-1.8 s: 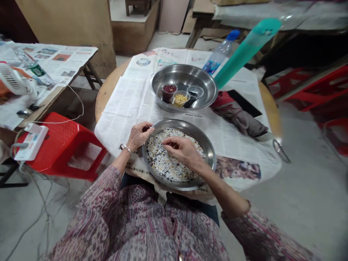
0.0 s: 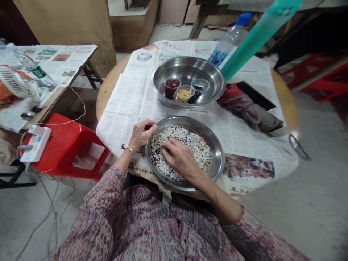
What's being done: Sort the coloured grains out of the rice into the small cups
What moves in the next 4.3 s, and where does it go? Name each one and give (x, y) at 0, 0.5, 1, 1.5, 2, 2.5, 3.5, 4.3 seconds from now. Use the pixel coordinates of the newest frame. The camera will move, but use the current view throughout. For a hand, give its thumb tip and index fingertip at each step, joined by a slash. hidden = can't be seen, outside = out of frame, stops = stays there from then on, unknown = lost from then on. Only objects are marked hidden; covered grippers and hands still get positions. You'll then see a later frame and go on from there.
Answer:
right hand: (163, 149)/(161, 150) (161, 158)/(158, 156) (163, 160)/(164, 161) (159, 162)/(160, 163) (162, 158)/(162, 160) (161, 156)/(159, 159) stops

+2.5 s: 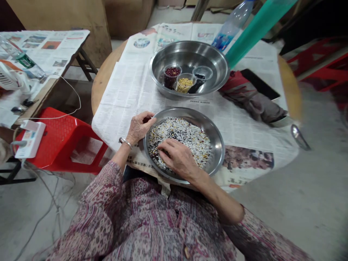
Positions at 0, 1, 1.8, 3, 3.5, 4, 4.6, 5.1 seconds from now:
pinch of black grains: hidden hidden (158, 148) (198, 73) hidden hidden hidden hidden
left hand: (155, 119)/(156, 119) (155, 119)/(156, 119) (155, 119)/(156, 119) (153, 118)/(154, 119) (153, 119)/(154, 119) (160, 138)/(167, 130) (181, 153)/(184, 153) (175, 149)/(183, 140)
right hand: (160, 150)/(157, 152) (158, 148)/(155, 149) (160, 149)/(156, 150) (199, 75)/(195, 77) (194, 108)/(188, 109) (187, 155)/(186, 149) (199, 158)/(192, 156) (199, 158)/(191, 157)

